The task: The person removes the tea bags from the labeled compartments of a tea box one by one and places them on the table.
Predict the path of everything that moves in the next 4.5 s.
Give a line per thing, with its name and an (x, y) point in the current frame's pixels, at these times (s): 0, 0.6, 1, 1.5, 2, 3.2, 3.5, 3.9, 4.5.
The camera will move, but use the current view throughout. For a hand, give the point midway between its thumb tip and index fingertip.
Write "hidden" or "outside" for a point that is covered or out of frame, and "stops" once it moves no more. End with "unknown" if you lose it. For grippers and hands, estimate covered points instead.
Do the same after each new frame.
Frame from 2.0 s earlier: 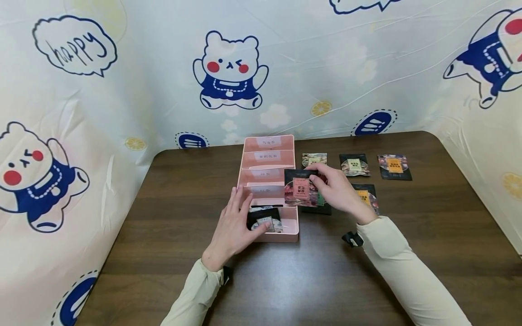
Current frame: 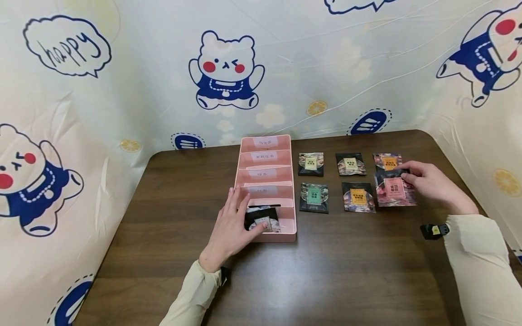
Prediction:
pink and black tea bag: (395, 188) (402, 196) (404, 200) (400, 201) stops
right hand: (392, 171) (400, 182) (404, 184) (401, 187) (403, 189) (330, 182) (289, 199) (267, 209) (268, 208)

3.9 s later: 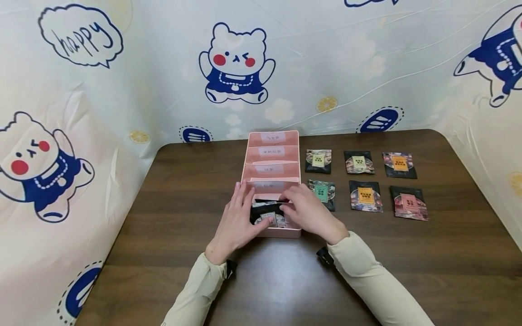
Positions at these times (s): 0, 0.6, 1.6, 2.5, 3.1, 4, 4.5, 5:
pink and black tea bag: (270, 201) (271, 201) (275, 198) (286, 186) (294, 179) (323, 181) (328, 190) (327, 206)
right hand: (273, 205) (274, 204) (279, 197) (291, 176) (302, 170) (332, 171) (335, 178) (332, 193)

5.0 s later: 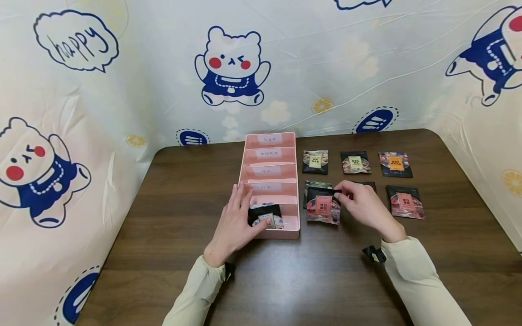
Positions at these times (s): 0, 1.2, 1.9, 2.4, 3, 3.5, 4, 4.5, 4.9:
pink and black tea bag: (324, 206) (319, 229) (318, 234) (319, 235) (314, 244) stops
right hand: (328, 193) (326, 216) (323, 221) (324, 219) (305, 207) (276, 206) (271, 209) (271, 210) (271, 214)

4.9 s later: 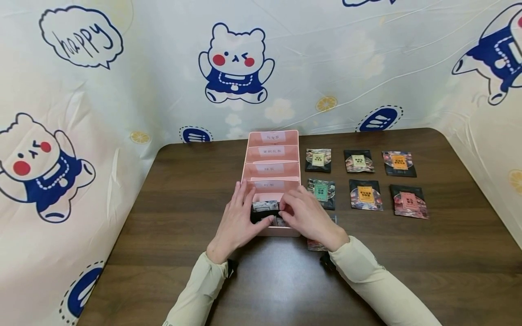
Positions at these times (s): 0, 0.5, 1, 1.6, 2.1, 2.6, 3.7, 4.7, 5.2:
white and black tea bag: (268, 217) (268, 219) (268, 218) (277, 211) (282, 203) (290, 194) (325, 198) (364, 216) (371, 225)
right hand: (274, 212) (271, 217) (271, 216) (281, 202) (288, 192) (298, 184) (332, 185) (367, 202) (374, 210)

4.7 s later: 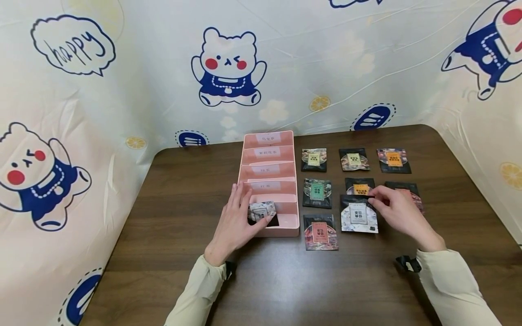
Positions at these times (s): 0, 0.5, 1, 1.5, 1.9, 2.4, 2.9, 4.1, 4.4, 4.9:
white and black tea bag: (359, 214) (366, 222) (370, 229) (371, 232) stops
right hand: (362, 200) (370, 207) (371, 214) (371, 219) (372, 221) (373, 220) (352, 210) (268, 206) (264, 204) (262, 204)

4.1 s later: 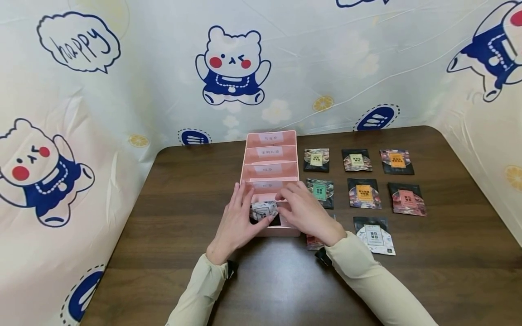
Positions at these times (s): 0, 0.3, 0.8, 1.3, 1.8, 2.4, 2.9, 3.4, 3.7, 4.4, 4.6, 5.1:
white and black tea bag: (265, 212) (265, 212) (264, 212) (264, 212) (266, 211) (273, 208) (279, 208) (282, 205) (284, 199) (325, 204) (347, 210) (394, 225)
right hand: (270, 205) (267, 204) (265, 203) (265, 203) (268, 202) (277, 202) (280, 199) (284, 194) (290, 188) (328, 188) (348, 195) (397, 209)

